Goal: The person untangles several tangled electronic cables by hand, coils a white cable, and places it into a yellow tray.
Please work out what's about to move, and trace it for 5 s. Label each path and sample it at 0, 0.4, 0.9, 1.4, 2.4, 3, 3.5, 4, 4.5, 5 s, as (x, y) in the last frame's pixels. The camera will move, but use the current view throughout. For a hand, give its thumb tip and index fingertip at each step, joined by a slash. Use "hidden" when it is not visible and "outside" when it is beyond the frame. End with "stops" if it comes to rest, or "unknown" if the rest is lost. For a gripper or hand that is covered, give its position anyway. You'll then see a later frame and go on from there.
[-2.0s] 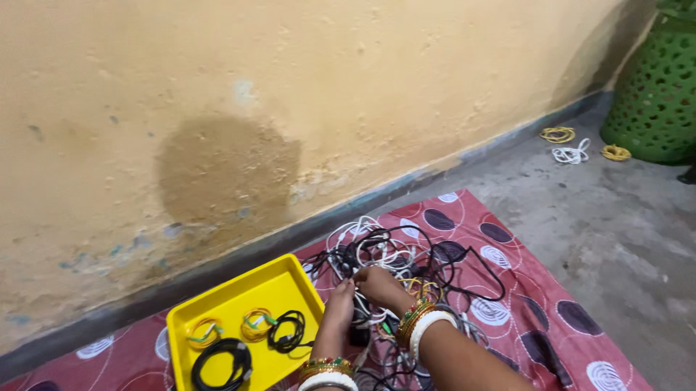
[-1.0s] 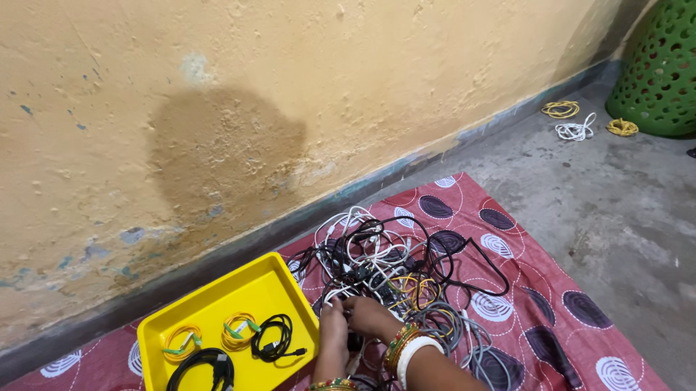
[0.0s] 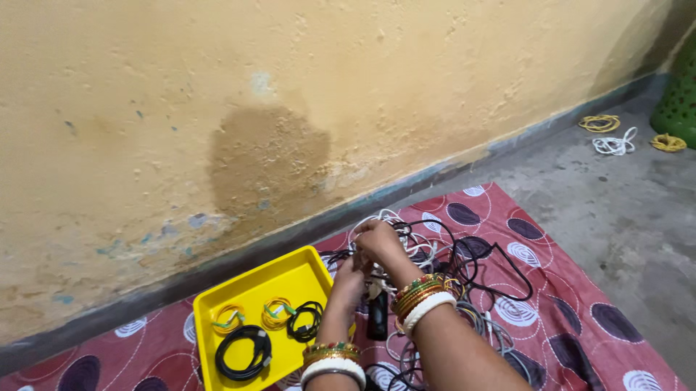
white power cable with plug: (361, 237) (377, 222) (360, 182) (344, 173) (204, 235) (182, 296) (207, 266) (185, 277) (151, 259) (129, 320)
left hand: (367, 258)/(373, 254) (380, 249)/(367, 220) (371, 262)/(354, 243) (378, 226)/(376, 225) (197, 278)/(220, 250) (147, 260)/(169, 261) (126, 272)/(112, 259) (61, 259)/(112, 279) outside (54, 273)/(88, 252)
right hand: (353, 236)/(354, 234) (370, 172)/(367, 168) (369, 100)/(362, 91) (268, 26)/(262, 22) (148, 90)/(158, 60) (102, 271)/(110, 251) (143, 249)/(146, 256) (148, 252)/(138, 256) (190, 295)/(197, 309) (220, 341)/(232, 338)

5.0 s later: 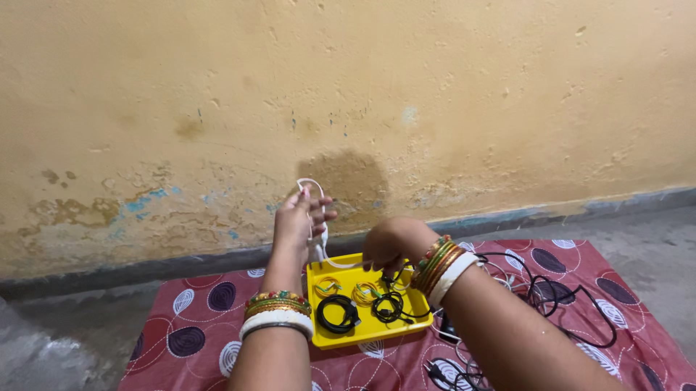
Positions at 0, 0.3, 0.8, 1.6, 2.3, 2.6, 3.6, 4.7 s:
white power cable with plug: (323, 230) (333, 228) (364, 204) (415, 193) (409, 210) (416, 208) (402, 186) (433, 190)
left hand: (304, 191)/(313, 187) (325, 205)/(337, 204) (362, 178)/(372, 193) (404, 166)/(419, 192) (403, 210)/(411, 224) (412, 211)/(420, 225) (378, 174)/(391, 185) (431, 188)/(441, 205)
right hand: (366, 260)/(368, 264) (349, 268)/(349, 273) (377, 194)/(377, 196) (473, 157)/(482, 166) (474, 183)/(476, 180) (491, 164)/(488, 159) (443, 205)/(447, 211) (449, 191)/(442, 215)

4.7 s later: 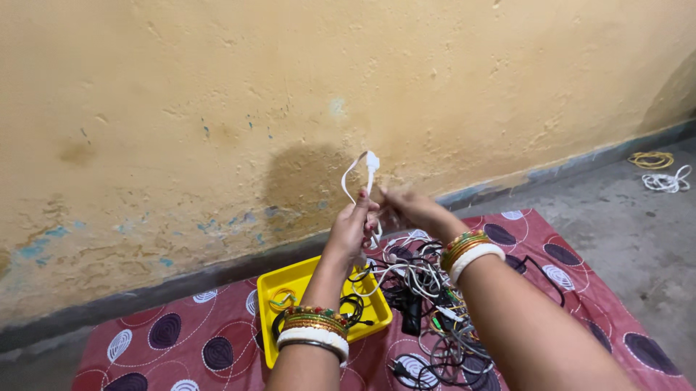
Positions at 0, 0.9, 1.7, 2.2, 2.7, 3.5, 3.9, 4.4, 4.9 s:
white power cable with plug: (367, 193) (358, 218) (345, 235) (332, 218) (336, 205) (282, 181) (290, 160) (274, 153) (273, 235)
tangled pile of cables: (440, 299) (449, 276) (452, 274) (453, 276) (437, 282) outside stops
left hand: (362, 193)/(377, 209) (362, 219)/(367, 234) (348, 230)/(350, 243) (333, 210)/(340, 225) (335, 195)/(344, 209) (294, 203)/(312, 217) (256, 211)/(273, 224) (243, 202)/(261, 217) (251, 204)/(264, 220)
right hand: (385, 191)/(382, 218) (392, 282)/(387, 266) (407, 267)/(405, 268) (466, 258)/(467, 256) (407, 255)/(395, 232) (407, 191)/(405, 207) (455, 115)/(457, 122) (366, 155)/(368, 158) (280, 232)/(269, 209)

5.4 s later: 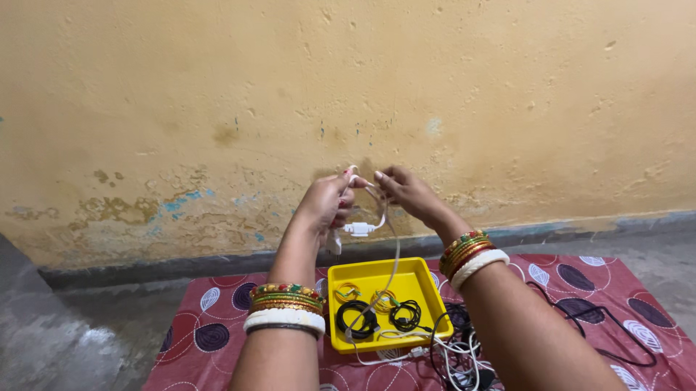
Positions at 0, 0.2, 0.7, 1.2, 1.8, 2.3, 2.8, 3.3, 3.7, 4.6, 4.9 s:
white power cable with plug: (364, 206) (371, 213) (368, 225) (359, 200) (354, 205) (333, 197) (326, 233) (339, 228) (343, 235) (346, 210) (335, 216)
left hand: (348, 171)/(364, 187) (359, 184)/(374, 203) (351, 188)/(342, 214) (330, 174)/(346, 185) (331, 165)/(358, 181) (310, 156)/(333, 152) (322, 181)/(322, 180) (327, 196)/(335, 199) (340, 212)/(347, 222) (328, 166)/(339, 183) (326, 172)/(341, 176)
right hand: (376, 178)/(373, 184) (374, 179)/(361, 180) (369, 209)/(361, 203) (366, 170)/(364, 171) (359, 171)/(362, 173) (358, 237)/(360, 243) (361, 275)/(362, 255) (358, 212)/(355, 201) (366, 216)/(367, 217) (362, 200)/(355, 209) (342, 262)/(344, 259)

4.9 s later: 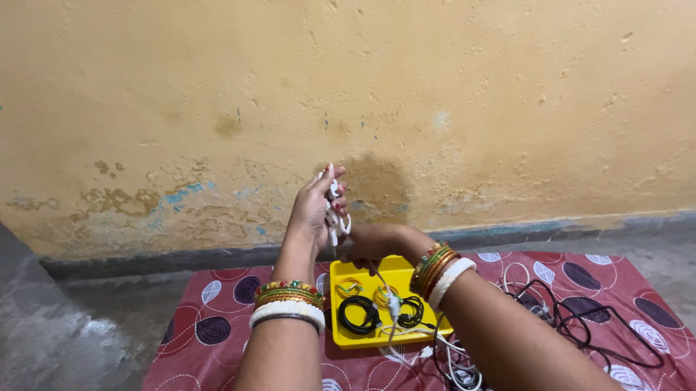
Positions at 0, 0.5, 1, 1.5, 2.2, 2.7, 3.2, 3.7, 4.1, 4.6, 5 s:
white power cable with plug: (336, 212) (317, 194) (329, 208) (338, 228) (355, 220) (350, 218) (349, 230) (324, 209) (322, 208) (330, 218) (334, 229)
left hand: (327, 167)/(343, 170) (280, 153)/(315, 149) (319, 167)/(333, 168) (350, 200)/(361, 214) (348, 177)/(350, 195) (337, 181)/(340, 200) (341, 187)/(346, 209) (294, 162)/(309, 182) (309, 172)/(320, 180) (339, 202)/(342, 205) (331, 209)/(339, 212)
right hand: (343, 258)/(345, 255) (366, 287)/(358, 289) (358, 293)/(353, 300) (355, 211)/(358, 214) (373, 188)/(357, 205) (363, 207)/(356, 209) (355, 217)/(351, 220) (377, 249)/(385, 266) (401, 279)/(390, 276) (366, 266)/(353, 275) (340, 215)/(339, 209)

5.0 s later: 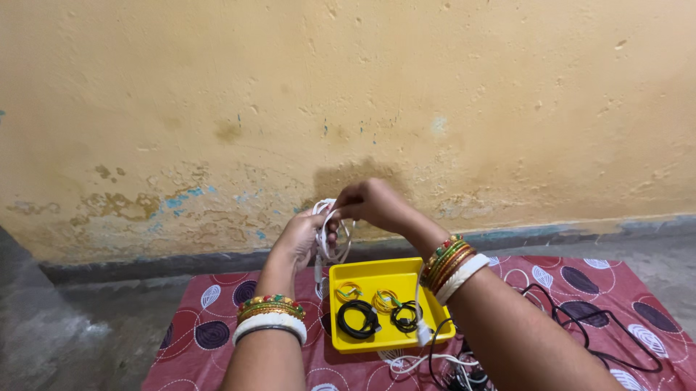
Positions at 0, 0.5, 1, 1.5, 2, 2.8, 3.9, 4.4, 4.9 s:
white power cable with plug: (332, 230) (339, 235) (343, 225) (349, 223) (353, 225) (357, 220) (355, 222) (350, 228) (346, 228)
left hand: (328, 211)/(337, 214) (348, 200)/(352, 216) (319, 185)/(330, 208) (342, 210)/(341, 226) (341, 217)/(338, 225) (341, 222)/(338, 229) stops
right hand: (337, 216)/(336, 210) (347, 203)/(342, 194) (356, 211)/(351, 220) (359, 217)/(359, 221) (361, 220)/(365, 227) (366, 215)/(368, 219) (368, 223)/(368, 225) (361, 226)/(359, 226) (355, 227)/(360, 232)

